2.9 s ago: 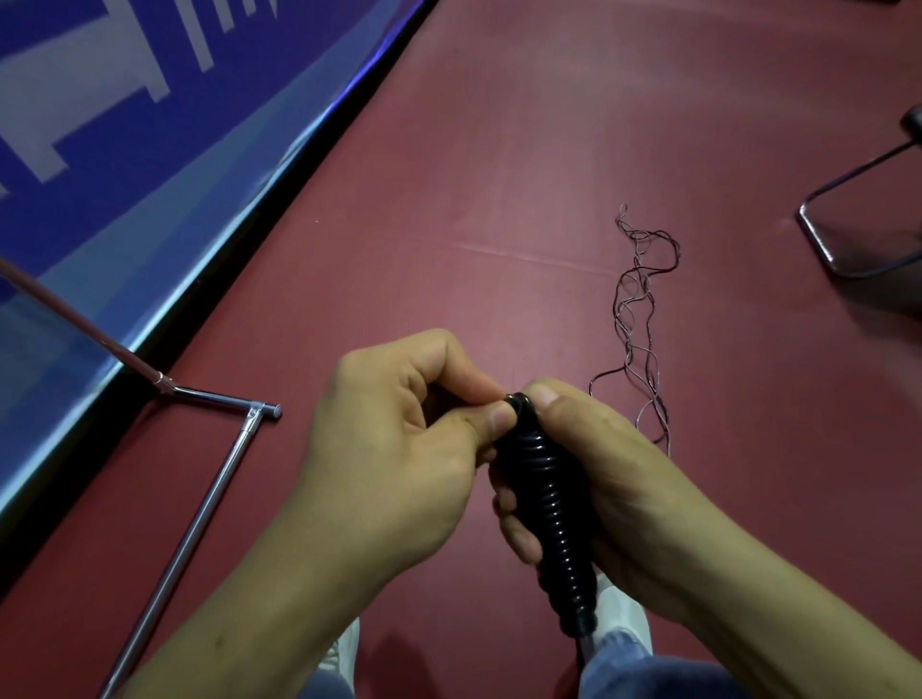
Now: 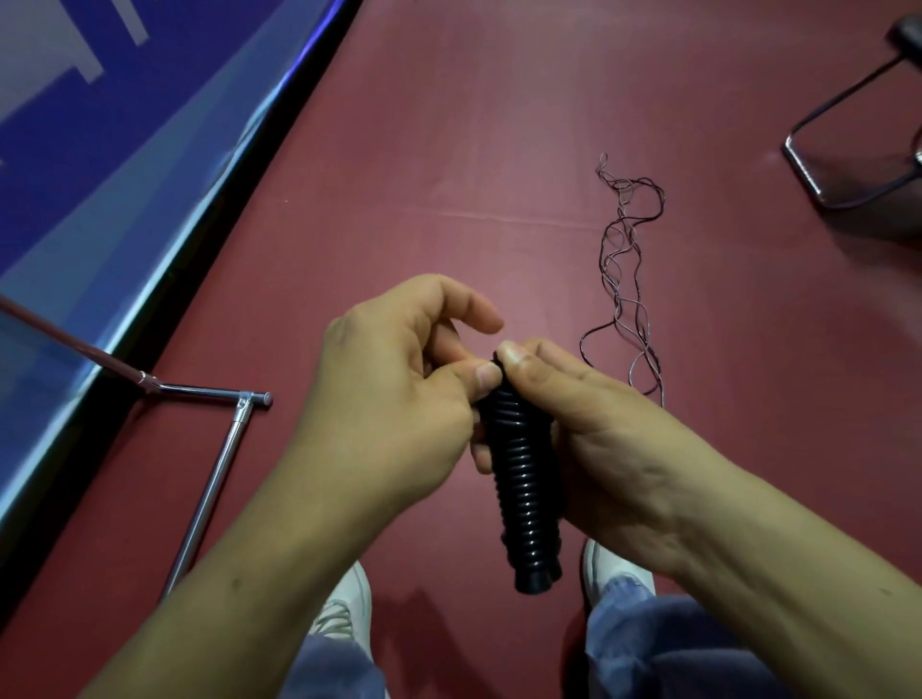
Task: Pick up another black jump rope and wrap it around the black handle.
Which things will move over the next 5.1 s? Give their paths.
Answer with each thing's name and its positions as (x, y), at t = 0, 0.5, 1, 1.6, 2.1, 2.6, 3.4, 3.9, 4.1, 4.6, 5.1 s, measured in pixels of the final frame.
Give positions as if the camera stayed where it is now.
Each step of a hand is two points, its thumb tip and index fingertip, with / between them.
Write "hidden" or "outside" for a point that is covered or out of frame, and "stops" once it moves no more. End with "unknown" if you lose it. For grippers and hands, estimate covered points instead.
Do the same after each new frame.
coiled black jump rope: (523, 468) (554, 452) (557, 449) (563, 435) (565, 442) (559, 433) (535, 450) (553, 442) (556, 436) (556, 448) (555, 448)
left hand: (484, 364)/(505, 331) (516, 357)/(500, 355) (518, 350)/(520, 346) (516, 350)/(501, 335) (527, 347)/(510, 362) (515, 360)/(506, 364) (493, 354)/(484, 380) (503, 358)/(498, 372) (496, 356)/(496, 369) (503, 380)/(487, 387) (508, 372)/(499, 373)
right hand: (477, 371)/(465, 383) (519, 334)/(504, 371) (531, 320)/(493, 369) (530, 318)/(514, 357) (523, 327)/(529, 368) (516, 337)/(511, 369) (495, 337)/(490, 366) (510, 336)/(491, 369) (530, 355)/(489, 360) (504, 376)/(491, 379) (497, 384)/(483, 376)

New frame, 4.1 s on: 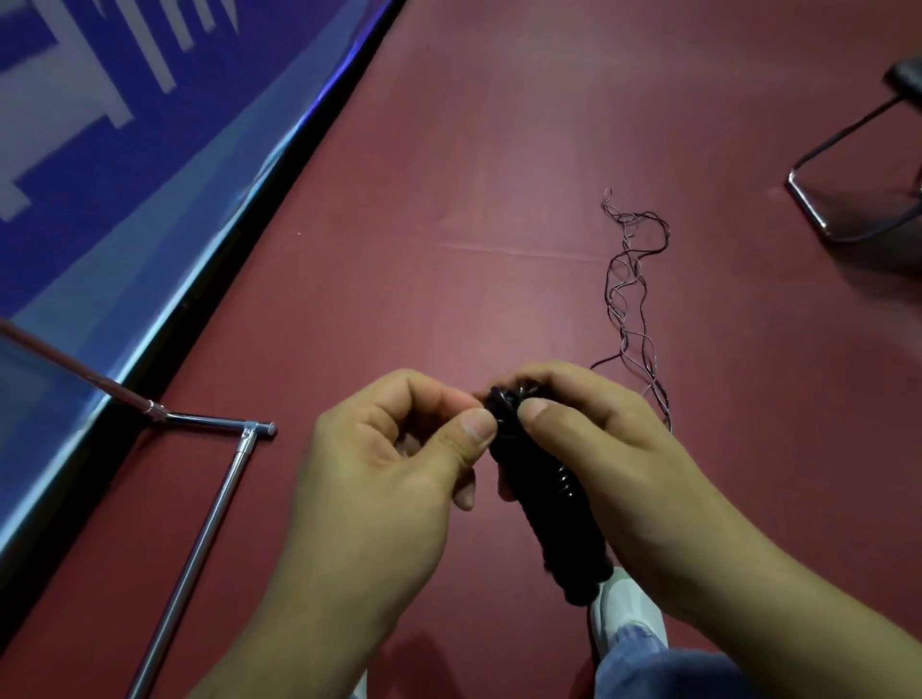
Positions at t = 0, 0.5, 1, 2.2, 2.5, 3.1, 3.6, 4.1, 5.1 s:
coiled black jump rope: (550, 497) (550, 512) (549, 511) (533, 503) (521, 491) (560, 524) (555, 502) (553, 506) (555, 514)
left hand: (491, 411)/(490, 426) (497, 437)/(480, 448) (503, 429)/(493, 432) (497, 449)/(513, 445) (493, 445)/(499, 455) (502, 470)/(483, 474) (521, 456)/(517, 452) (521, 473)/(511, 488) (530, 502)/(520, 512)
right hand: (525, 412)/(485, 415) (498, 435)/(485, 437) (491, 443)/(478, 432) (510, 421)/(494, 438) (503, 422)/(490, 454) (498, 443)/(494, 478) (522, 427)/(517, 472) (521, 442)/(526, 493) (525, 448)/(533, 498)

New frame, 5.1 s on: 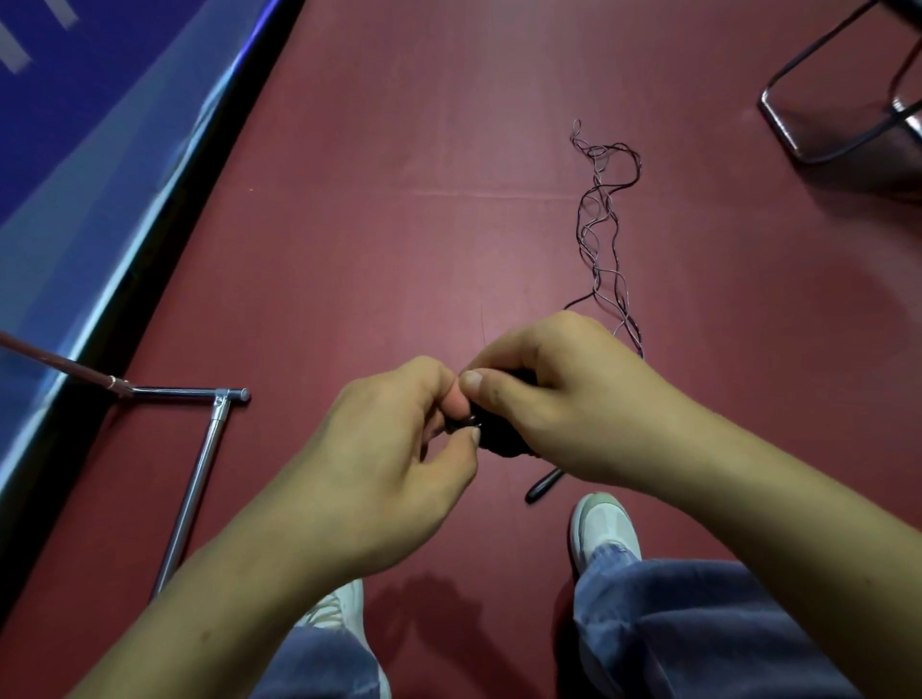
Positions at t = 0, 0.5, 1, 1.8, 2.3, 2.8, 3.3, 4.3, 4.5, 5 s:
coiled black jump rope: (503, 435) (542, 432) (531, 428) (511, 440) (505, 412) (503, 396) (486, 362) (452, 396) (453, 390) (453, 428)
left hand: (478, 427)/(466, 435) (480, 392)/(466, 397) (470, 383)/(453, 402) (397, 304)/(420, 331) (457, 376)/(418, 304) (447, 359)/(439, 326) (421, 358)/(421, 356) (451, 326)/(432, 335) (436, 315)/(416, 344) (441, 353)/(419, 368)
right hand: (471, 375)/(483, 423) (473, 344)/(473, 406) (467, 346)/(472, 405) (437, 411)/(422, 373) (449, 346)/(428, 326) (434, 319)/(419, 306) (440, 389)/(407, 315) (364, 429)/(438, 413) (372, 425)/(467, 417) (393, 466)/(449, 441)

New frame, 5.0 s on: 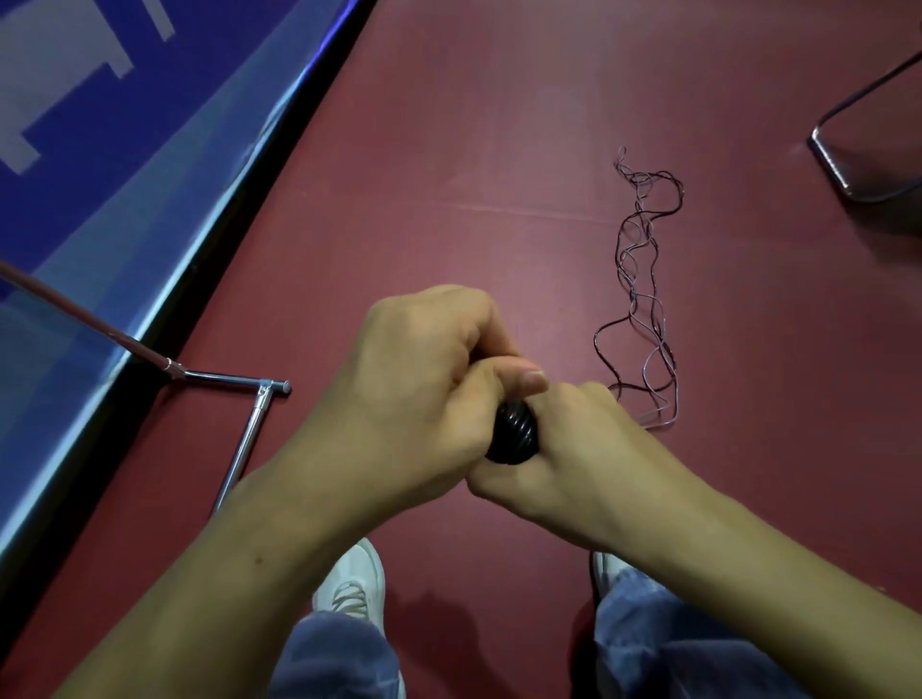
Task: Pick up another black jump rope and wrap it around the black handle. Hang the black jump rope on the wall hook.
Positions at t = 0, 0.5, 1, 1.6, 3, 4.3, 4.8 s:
coiled black jump rope: (513, 432) (485, 426) (205, 322) hidden hidden hidden hidden
black jump rope with smooth handles: (631, 297) (631, 297) (631, 297) (631, 297) (631, 297) (589, 453) (633, 270)
left hand: (527, 360)/(505, 372) (491, 318)/(475, 346) outside unknown
right hand: (470, 459)/(512, 444) (442, 444)/(520, 454) outside/(156, 341) unknown

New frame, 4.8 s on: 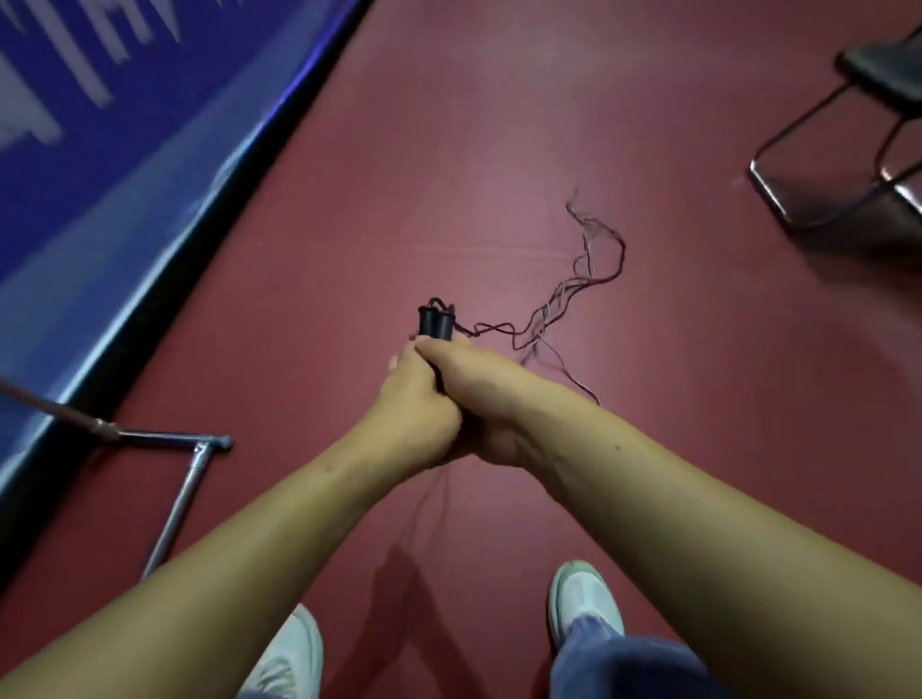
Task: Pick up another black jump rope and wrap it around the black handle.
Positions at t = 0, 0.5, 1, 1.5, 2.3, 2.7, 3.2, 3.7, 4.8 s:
black jump rope with smooth handles: (436, 334) (303, 541) (347, 510) (365, 451) (400, 416) (405, 431) (324, 443) (511, 385) (381, 528)
left hand: (443, 393)/(445, 348) (335, 480)/(372, 339) (364, 383)/(342, 414) (323, 323)/(313, 420) (361, 361)/(385, 407) (322, 328)/(268, 399) (435, 487)/(418, 525) (430, 543)/(364, 553) (349, 465)/(301, 478)
right hand: (411, 352)/(397, 354) (336, 511)/(339, 493) (379, 507)/(381, 500) (400, 452)/(439, 478) (407, 439)/(431, 471) (458, 453)/(478, 459) (459, 386)/(394, 461) (498, 340)/(494, 334) (362, 488)/(373, 501)

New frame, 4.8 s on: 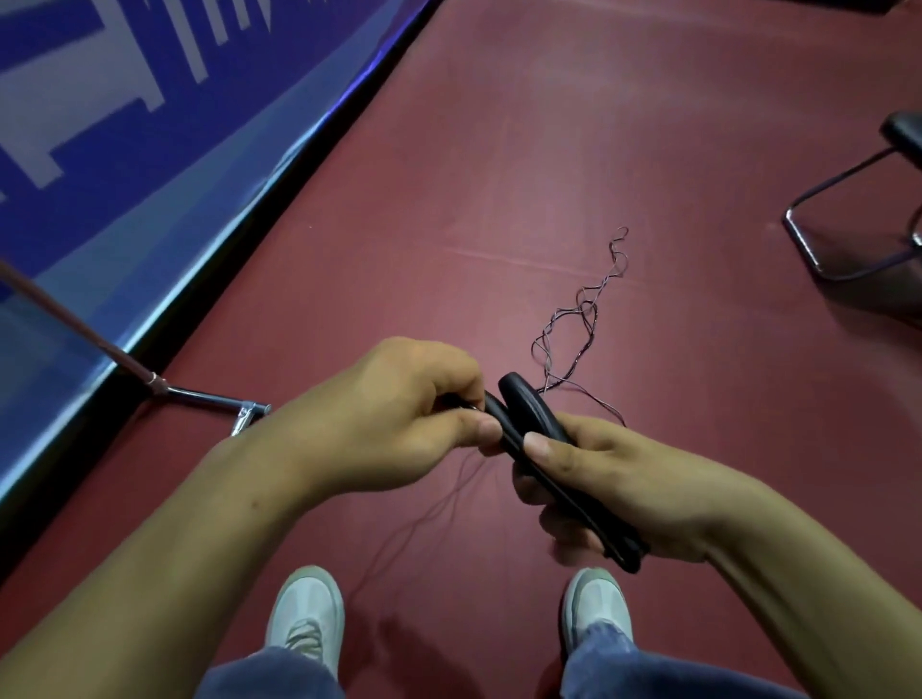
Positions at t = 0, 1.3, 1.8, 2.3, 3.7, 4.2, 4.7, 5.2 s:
black jump rope with smooth handles: (559, 464) (547, 445) (556, 419) (517, 510) (571, 417) (577, 410) (542, 416) (486, 508)
left hand: (502, 422)/(464, 426) (483, 403)/(478, 434) (491, 436)/(467, 454) (522, 481)/(512, 478) (556, 403)/(558, 419) (550, 378)/(547, 431) (508, 446)/(467, 455) (497, 474)/(475, 466)
right hand: (511, 441)/(498, 458) (521, 500)/(527, 518) (538, 444)/(570, 463) (526, 533)/(549, 544) (575, 361)/(554, 464) (592, 341)/(552, 458) (545, 373)/(558, 468) (492, 441)/(517, 525)

